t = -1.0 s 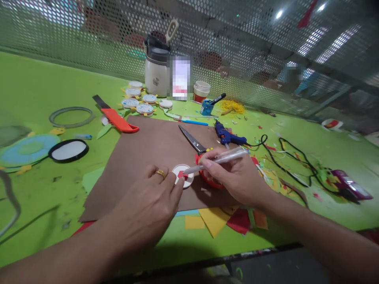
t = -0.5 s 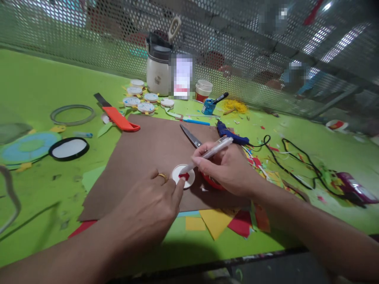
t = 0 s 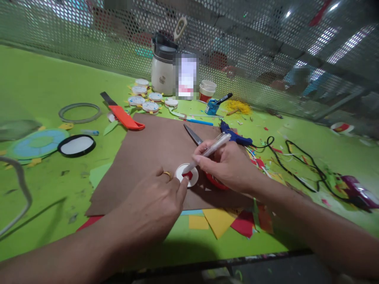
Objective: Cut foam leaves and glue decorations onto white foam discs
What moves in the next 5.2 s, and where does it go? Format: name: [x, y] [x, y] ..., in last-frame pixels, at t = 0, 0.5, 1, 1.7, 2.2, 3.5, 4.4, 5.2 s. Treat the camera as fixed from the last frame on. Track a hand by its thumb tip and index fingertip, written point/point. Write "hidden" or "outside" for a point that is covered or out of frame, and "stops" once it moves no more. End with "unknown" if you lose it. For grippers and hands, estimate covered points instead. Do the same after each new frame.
translucent white pen: [207, 154] [206, 154] [207, 152] [207, 149] [207, 151] [210, 179] [206, 182] [218, 180]
left hand: [178, 194]/[185, 182] [177, 194]/[185, 183] [177, 193]/[185, 184] [178, 194]/[183, 187] [178, 193]/[184, 186] [178, 189]/[185, 183] [187, 170]/[182, 164] [186, 171]/[182, 165]
right hand: [196, 160]/[197, 165] [196, 160]/[197, 166] [197, 155]/[197, 161] [197, 152]/[199, 159] [197, 154]/[198, 160] [202, 180]/[190, 173] [197, 184]/[188, 174] [203, 183]/[195, 182]

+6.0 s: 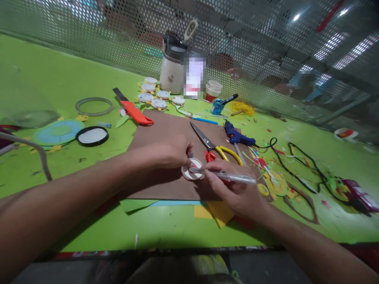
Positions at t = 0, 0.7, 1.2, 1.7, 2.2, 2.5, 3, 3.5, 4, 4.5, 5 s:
right hand: [207, 177]/[201, 174] [207, 177]/[201, 176] [208, 179]/[202, 176] [210, 180]/[205, 180] [208, 177]/[201, 176] [209, 178]/[201, 176] [212, 178]/[206, 182] [210, 178]/[203, 177] stops

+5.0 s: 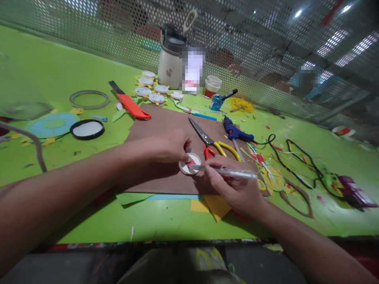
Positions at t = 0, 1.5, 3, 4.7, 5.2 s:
translucent white pen: [224, 171] [224, 173] [212, 160] [226, 147] [224, 153]
white foam disc: [190, 163] [190, 164] [190, 163] [202, 145] [191, 141]
left hand: [188, 161]/[185, 156] [188, 161]/[185, 156] [189, 173]/[188, 159] [206, 158]/[209, 140] [194, 150]/[194, 135]
right hand: [207, 172]/[202, 173] [209, 173]/[203, 177] [198, 173]/[200, 156] [219, 150]/[213, 139] [213, 156]/[211, 153]

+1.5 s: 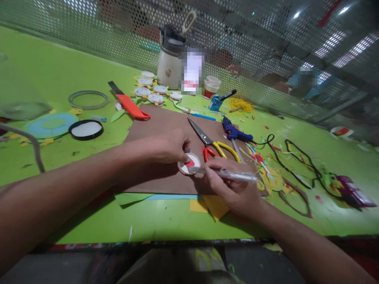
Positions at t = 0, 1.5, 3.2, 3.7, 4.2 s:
translucent white pen: [223, 174] [211, 160] [225, 147] [223, 153] [206, 164]
white foam disc: [189, 164] [189, 163] [201, 146] [191, 141] [195, 147]
left hand: [187, 161]/[184, 157] [188, 174]/[188, 160] [205, 158]/[208, 140] [193, 150]/[193, 135] [178, 147]/[185, 138]
right hand: [207, 174]/[201, 177] [197, 173]/[199, 156] [218, 150]/[212, 140] [212, 157]/[210, 153] [196, 170]/[193, 164]

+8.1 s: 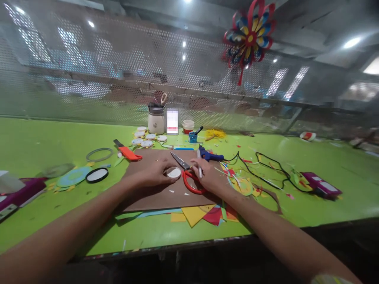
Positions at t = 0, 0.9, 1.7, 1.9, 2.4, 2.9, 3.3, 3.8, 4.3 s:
translucent white pen: [200, 163] [199, 170] [206, 170] [204, 171] [197, 177] [191, 172] [188, 172] stops
white foam disc: [174, 173] [167, 184] [168, 184] stops
left hand: [176, 178]/[179, 170] [168, 197]/[170, 178] [173, 198]/[167, 181] [170, 197]/[172, 175] [171, 197]/[169, 183] [170, 192]/[170, 183] stops
right hand: [194, 167]/[190, 162] [198, 166]/[189, 168] [196, 169]/[195, 174] [195, 169]/[193, 172] [186, 178]/[183, 181] [179, 176]/[181, 180] [177, 173]/[179, 179] [178, 177]/[179, 183] [177, 178]/[179, 184]

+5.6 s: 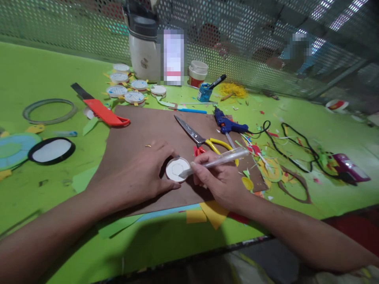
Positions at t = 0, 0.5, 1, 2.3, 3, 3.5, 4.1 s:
translucent white pen: [214, 163] [214, 163] [212, 162] [217, 153] [221, 150] [223, 152] [222, 155]
white foam disc: [178, 170] [178, 170] [178, 170] [179, 170] [174, 169] [171, 167] [172, 163]
left hand: [180, 181]/[175, 164] [180, 180]/[175, 163] [178, 180]/[174, 164] [180, 183]/[180, 161] [165, 179]/[190, 155] [181, 177]/[180, 145] [172, 183]/[177, 143]
right hand: [193, 167]/[192, 173] [195, 166]/[196, 175] [193, 167]/[195, 175] [201, 152]/[202, 162] [205, 148]/[206, 161] [207, 148]/[207, 160] [205, 154]/[205, 162]

